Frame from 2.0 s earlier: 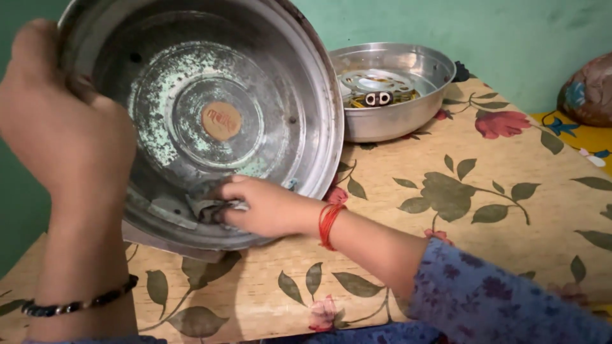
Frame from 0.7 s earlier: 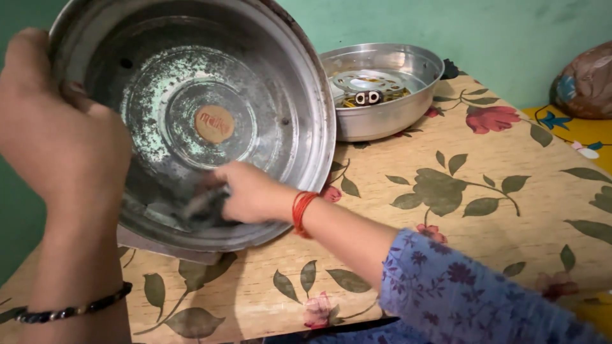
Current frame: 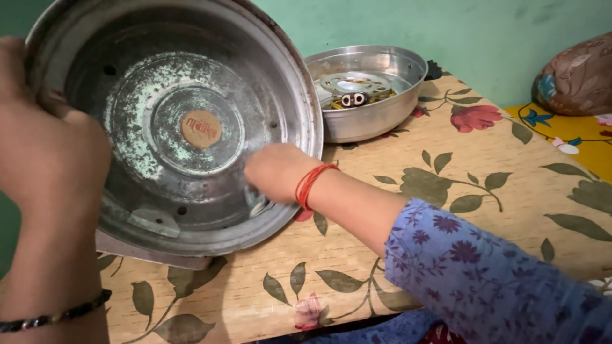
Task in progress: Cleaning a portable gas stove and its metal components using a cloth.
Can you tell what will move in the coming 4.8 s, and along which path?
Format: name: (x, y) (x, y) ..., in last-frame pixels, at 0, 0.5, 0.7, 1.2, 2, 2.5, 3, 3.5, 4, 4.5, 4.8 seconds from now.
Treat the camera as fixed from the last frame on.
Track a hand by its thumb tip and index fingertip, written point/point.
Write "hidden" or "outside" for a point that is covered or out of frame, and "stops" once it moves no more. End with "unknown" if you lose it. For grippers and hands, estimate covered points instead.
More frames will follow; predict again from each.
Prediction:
round metal stove base with control knob: (182, 124) (182, 122) (182, 123) (187, 127) (176, 129) (177, 134) (177, 141) (179, 134) (185, 137) stops
blue and white patterned cloth: (254, 191) (198, 209) (230, 206) (201, 205) (221, 117) (157, 130) (154, 83) (246, 59) (63, 3) outside outside
left hand: (42, 109)/(36, 55) (43, 99)/(22, 51) (38, 105)/(20, 53) (40, 110)/(29, 61) (48, 104)/(18, 50) (46, 102)/(16, 56) (47, 105)/(22, 58) (49, 106)/(17, 52) (53, 108)/(28, 59) (49, 110)/(19, 58) (48, 110)/(22, 60)
right hand: (271, 187)/(245, 192) (205, 217)/(219, 228) (239, 214)/(239, 211) (220, 229)/(219, 222) (233, 137)/(202, 115) (197, 156)/(150, 127) (165, 124)/(144, 112) (253, 93)/(249, 73) (125, 50)/(60, 31) (197, 35)/outside (183, 39)/(159, 4)

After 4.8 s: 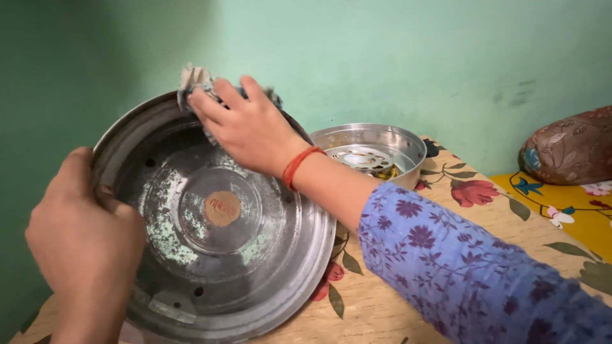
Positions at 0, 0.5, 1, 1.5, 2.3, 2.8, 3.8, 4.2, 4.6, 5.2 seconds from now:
round metal stove base with control knob: (214, 212) (209, 209) (188, 195) (210, 201) (210, 200) (214, 201) (222, 211) (218, 199) (213, 205) (209, 209)
blue and white patterned cloth: (206, 93) (279, 126) (306, 174) (311, 213) (263, 274) (204, 292) (145, 118) (165, 230) (176, 302) (197, 320)
left hand: (99, 193)/(86, 151) (109, 198)/(89, 145) (104, 195)/(96, 205) (122, 196)/(91, 148) (126, 193)/(96, 146) (132, 191)/(104, 148) (106, 164)/(106, 147) (88, 166)/(105, 148) (105, 173)/(95, 150) (95, 184)/(89, 152)
right hand: (217, 126)/(201, 99) (292, 153)/(279, 123) (306, 200)/(301, 173) (295, 244)/(300, 218) (256, 300)/(269, 289) (207, 302)/(219, 313) (153, 109)/(166, 98) (152, 242)/(141, 219) (178, 315)/(164, 285) outside

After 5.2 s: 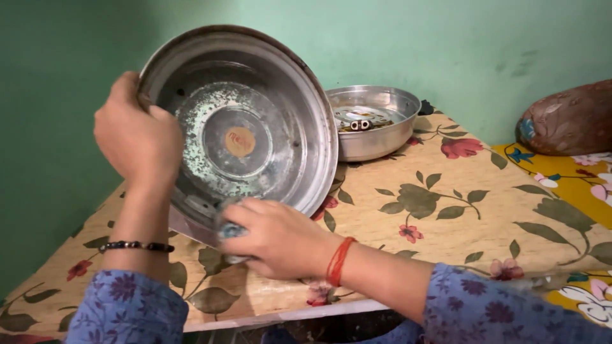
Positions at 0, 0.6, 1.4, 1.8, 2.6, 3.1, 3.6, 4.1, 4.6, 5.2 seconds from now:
round metal stove base with control knob: (238, 139) (238, 141) (232, 141) (232, 142) (227, 164) (225, 178) (222, 185) (220, 177) (219, 180) (226, 182)
blue and white patterned cloth: (229, 227) (225, 248) (287, 200) (252, 216) (212, 221) (218, 221) (220, 211) (223, 205) (233, 198) (215, 222)
left hand: (141, 103)/(135, 74) (135, 105)/(131, 80) (125, 105)/(126, 84) (126, 105)/(126, 82) (133, 144)/(120, 123) (135, 182)/(127, 164) (139, 192)/(135, 182) (193, 190)/(193, 189) (158, 200)/(179, 195) (174, 213)/(195, 200)
right hand: (244, 263)/(229, 252) (243, 280)/(245, 275) (285, 197)/(283, 188) (245, 209)/(243, 202) (220, 282)/(202, 221) (239, 271)/(210, 221) (243, 258)/(210, 212) (228, 223)/(203, 187) (229, 255)/(201, 240) (240, 293)/(239, 277)

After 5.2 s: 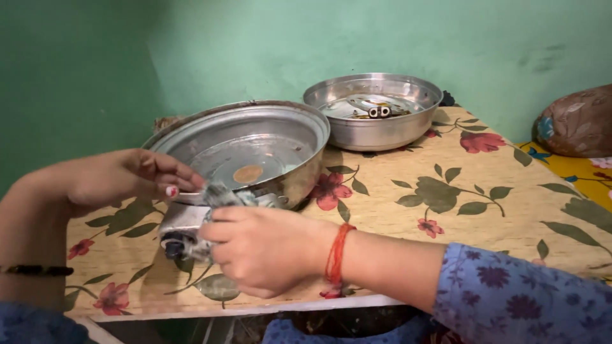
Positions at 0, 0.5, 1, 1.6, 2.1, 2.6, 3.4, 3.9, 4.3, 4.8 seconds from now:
round metal stove base with control knob: (234, 167) (230, 165) (232, 160) (231, 143) (231, 141) stops
blue and white patterned cloth: (222, 205) (238, 198) (227, 197) (298, 157) (282, 155) (264, 168) (267, 167) (231, 178) (264, 170) (275, 163)
left hand: (181, 195)/(202, 184) (172, 202)/(187, 197) (189, 200)/(197, 197) (218, 167)/(223, 162) (208, 168)/(213, 160) (208, 162)/(210, 150) (170, 189)/(178, 182) (135, 203)/(172, 190) (146, 198)/(175, 190) (170, 191)/(179, 187)
right hand: (245, 279)/(244, 263) (266, 266)/(263, 252) (251, 256)/(235, 243) (299, 202)/(283, 190) (283, 198)/(260, 180) (266, 211)/(237, 196) (266, 220)/(253, 210) (238, 239)/(234, 228) (287, 214)/(265, 217) (289, 206)/(272, 196)

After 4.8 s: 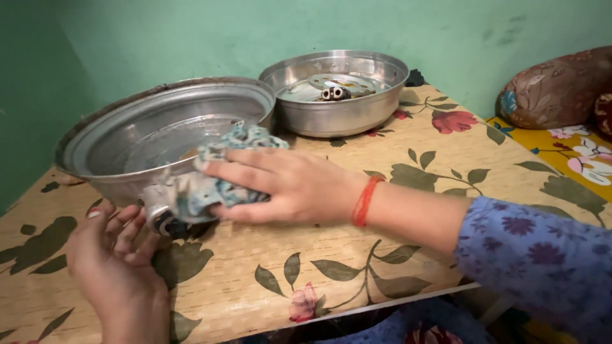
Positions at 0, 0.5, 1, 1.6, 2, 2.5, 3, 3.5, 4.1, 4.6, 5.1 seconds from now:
round metal stove base with control knob: (167, 141) (169, 145) (175, 144) (170, 141) (167, 138) (156, 90) (171, 84) (173, 98) (181, 75) (179, 84) (164, 86)
blue and white patterned cloth: (220, 172) (277, 159) (279, 166) (266, 176) (264, 168) (260, 112) (248, 51) outside outside (147, 14) (134, 31)
left hand: (92, 216)/(107, 208) (105, 211)/(104, 210) (111, 213)/(109, 210) (126, 196)/(126, 204) (93, 179)/(110, 167) (142, 123)/(75, 60) (151, 82)/(88, 21) (109, 17)/outside outside outside outside/(62, 1)
right hand: (244, 221)/(217, 214) (306, 163)/(276, 144) (286, 152)/(280, 139) (272, 148)/(256, 158) (267, 152)/(262, 130) (256, 90)/(264, 68) (231, 67)/(256, 33) (207, 13)/outside (132, 15)/outside (147, 82)/(106, 56) (153, 83)/(117, 63)

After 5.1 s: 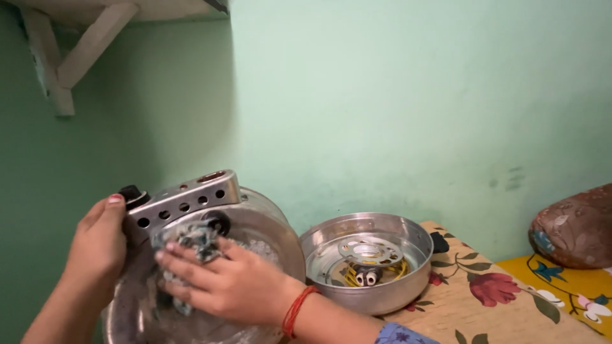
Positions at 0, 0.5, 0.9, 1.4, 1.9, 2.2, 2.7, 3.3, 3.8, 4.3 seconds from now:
round metal stove base with control knob: (206, 268) (202, 275) (204, 282) (193, 278) (190, 283) (195, 283) (190, 285) (201, 291) (186, 302) (181, 302)
blue and white patterned cloth: (186, 247) (202, 259) (200, 228) (224, 209) (213, 208) (207, 183) (223, 200) (200, 207) (196, 218) (221, 227)
left hand: (116, 197)/(137, 211) (110, 197)/(130, 213) (112, 202)/(133, 209) (87, 212)/(107, 220) (73, 227)/(100, 244) (78, 219)/(104, 242) (67, 228)/(96, 228) (135, 207)/(136, 201) (177, 189)/(157, 210) (132, 208)/(110, 222)
right hand: (196, 293)/(166, 280) (224, 292)/(187, 283) (220, 253)/(180, 238) (244, 235)/(232, 192) (234, 227)/(220, 196) (231, 196)/(221, 172) (239, 208)/(227, 191) (193, 232)/(208, 192) (198, 241)/(206, 230) (208, 271)/(225, 209)

